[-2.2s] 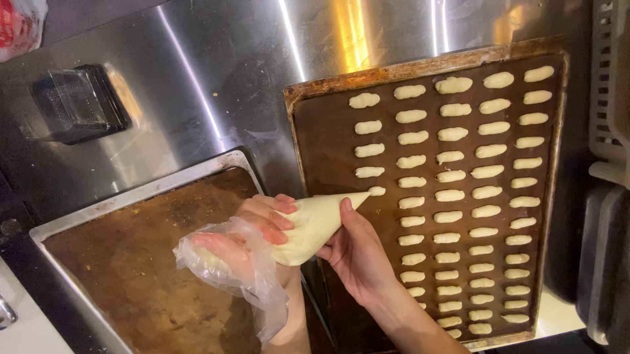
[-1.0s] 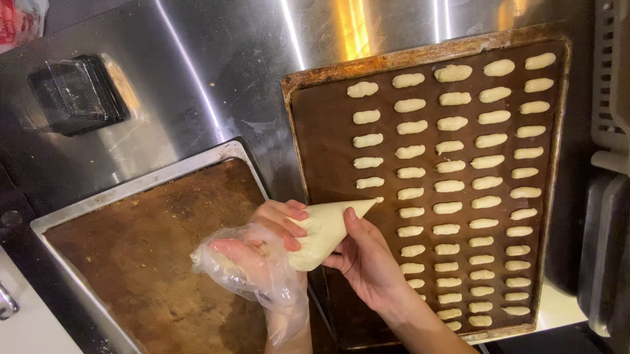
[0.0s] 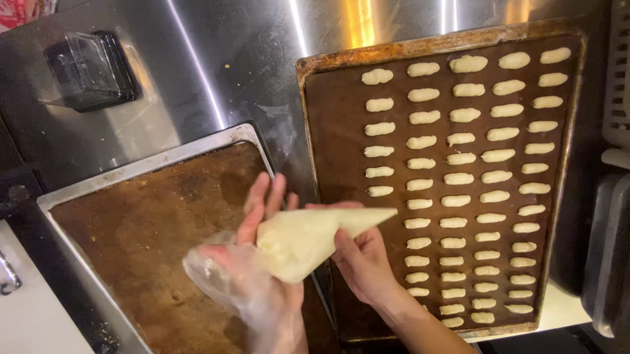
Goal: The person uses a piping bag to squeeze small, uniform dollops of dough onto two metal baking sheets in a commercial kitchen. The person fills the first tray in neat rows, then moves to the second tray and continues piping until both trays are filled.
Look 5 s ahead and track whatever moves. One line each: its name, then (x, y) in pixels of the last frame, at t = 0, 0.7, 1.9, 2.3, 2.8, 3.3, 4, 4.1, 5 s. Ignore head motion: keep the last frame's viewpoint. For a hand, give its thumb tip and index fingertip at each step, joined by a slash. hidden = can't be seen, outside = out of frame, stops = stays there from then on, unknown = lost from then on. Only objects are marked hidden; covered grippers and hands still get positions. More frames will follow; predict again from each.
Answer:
clear piping bag of pale dough: (298, 242) (319, 241) (307, 263) (323, 262) (314, 270) (311, 282) (320, 278) (319, 279) (298, 304)
left hand: (209, 264)/(267, 216) (232, 256)/(305, 250) (204, 282)/(286, 277) (237, 275)/(312, 274) (225, 280)/(301, 282) (208, 320)/(295, 298) (229, 289)/(303, 290) (228, 295)/(302, 294) (209, 308)/(269, 308)
right hand: (339, 231)/(329, 209) (361, 221)/(331, 213) (349, 234)/(319, 229) (363, 236)/(333, 240) (356, 242)/(323, 247) (350, 253)/(319, 253) (356, 252)/(325, 257) (356, 254)/(325, 256) (326, 294)/(317, 264)

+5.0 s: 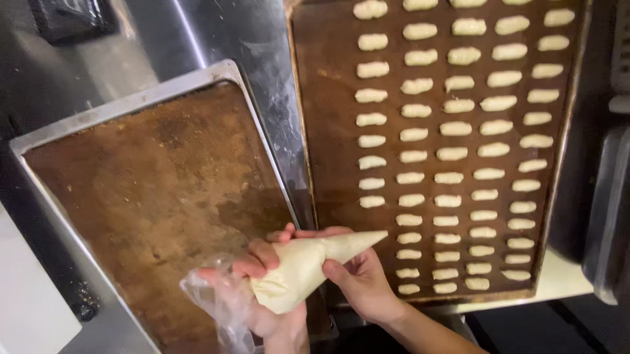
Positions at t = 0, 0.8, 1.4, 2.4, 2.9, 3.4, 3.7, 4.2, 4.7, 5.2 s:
clear piping bag of pale dough: (293, 272) (300, 264) (289, 268) (307, 278) (302, 285) (295, 283) (288, 293) (307, 293) (307, 296) (301, 300)
left hand: (199, 277)/(262, 274) (211, 260)/(281, 278) (197, 274)/(267, 285) (215, 288)/(285, 298) (204, 291)/(276, 305) (199, 291)/(269, 303) (199, 297)/(269, 285) (220, 304)/(294, 310) (212, 303)/(285, 314) (202, 306)/(277, 317)
right hand: (323, 262)/(313, 234) (337, 242)/(313, 230) (327, 245)/(303, 234) (346, 253)/(313, 249) (341, 258)/(310, 253) (332, 257)/(301, 254) (332, 281)/(314, 261) (346, 265)/(317, 260) (342, 268)/(315, 261) (335, 271)/(307, 265)

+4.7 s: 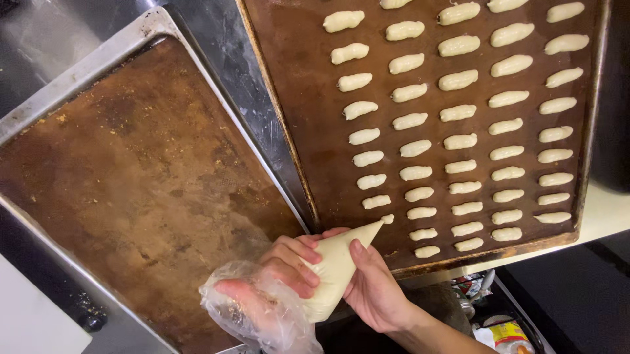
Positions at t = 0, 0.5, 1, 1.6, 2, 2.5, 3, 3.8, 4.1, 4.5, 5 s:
clear piping bag of pale dough: (323, 275) (316, 280) (309, 291) (341, 280) (338, 288) (332, 290) (337, 302) (345, 298) (341, 300) (337, 301) (320, 318)
left hand: (214, 297)/(300, 298) (205, 301)/(292, 302) (198, 312)/(283, 314) (245, 303)/(320, 295) (238, 311)/(317, 306) (234, 325)/(315, 312) (238, 328)/(320, 325) (254, 317)/(322, 311) (247, 321)/(317, 316) (239, 331)/(316, 326) (206, 313)/(274, 332)
right hand: (358, 239)/(327, 235) (351, 244)/(319, 241) (348, 256)/(318, 248) (371, 243)/(337, 247) (367, 249)/(334, 252) (360, 251)/(329, 255) (371, 266)/(339, 263) (376, 261)/(343, 261) (371, 263)/(337, 265) (365, 264)/(334, 264) (364, 331)/(344, 286)

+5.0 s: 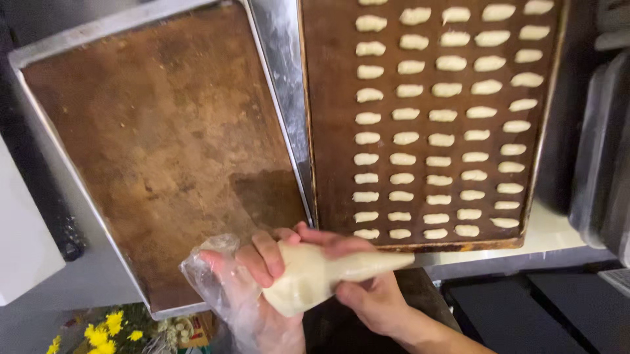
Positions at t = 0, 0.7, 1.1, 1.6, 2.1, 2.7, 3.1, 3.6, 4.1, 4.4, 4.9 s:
clear piping bag of pale dough: (303, 276) (204, 26) outside outside outside outside outside outside outside outside (242, 5)
left hand: (202, 261)/(261, 285) outside/(109, 19) outside outside outside outside outside outside outside outside outside
right hand: (341, 288)/(329, 252) (259, 17)/(246, 5) outside outside outside outside outside outside outside outside (297, 1)/outside

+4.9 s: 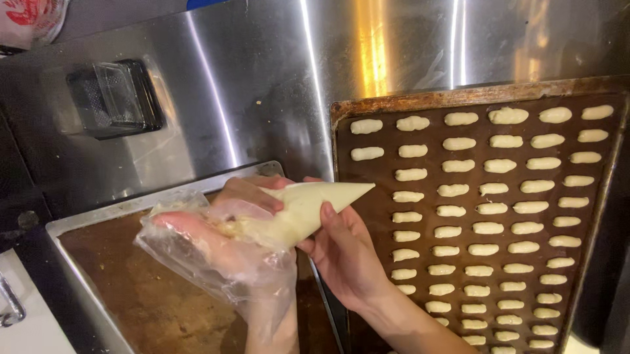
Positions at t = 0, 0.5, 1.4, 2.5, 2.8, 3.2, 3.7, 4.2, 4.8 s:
clear piping bag of pale dough: (285, 215) (298, 214) (282, 223) (296, 240) (290, 242) (284, 255) (308, 255) (303, 258) (291, 263)
left hand: (153, 226)/(263, 212) (188, 217)/(279, 199) (171, 231)/(266, 213) (195, 241)/(277, 224) (196, 242)/(273, 229) (170, 279)/(266, 268) (228, 251)/(292, 254) (231, 248)/(280, 248) (202, 298)/(282, 263)
right hand: (329, 204)/(305, 185) (349, 197)/(308, 194) (332, 200)/(298, 193) (350, 212)/(309, 213) (343, 212)/(303, 211) (339, 218)/(295, 217) (350, 229)/(308, 231) (345, 234)/(299, 236) (327, 238)/(295, 242)

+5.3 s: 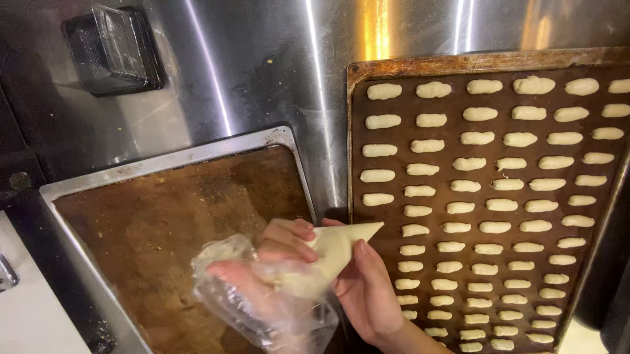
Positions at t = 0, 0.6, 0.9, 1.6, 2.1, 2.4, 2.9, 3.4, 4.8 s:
clear piping bag of pale dough: (311, 263) (314, 260) (308, 261) (307, 280) (325, 282) (319, 291) (311, 293) (324, 296) (318, 310)
left hand: (212, 274)/(299, 270) (229, 261)/(299, 253) (213, 262)/(290, 251) (205, 306)/(289, 295) (241, 283)/(308, 276) (237, 294)/(300, 280) (228, 302)/(286, 271) (261, 285)/(313, 289) (240, 318)/(305, 312)
right hand: (362, 238)/(327, 224) (359, 242)/(327, 245) (354, 241)/(329, 257) (350, 258)/(318, 245) (368, 263)/(335, 265) (358, 267)/(328, 272) (350, 269)/(317, 270) (363, 272)/(328, 273) (358, 285)/(320, 287)

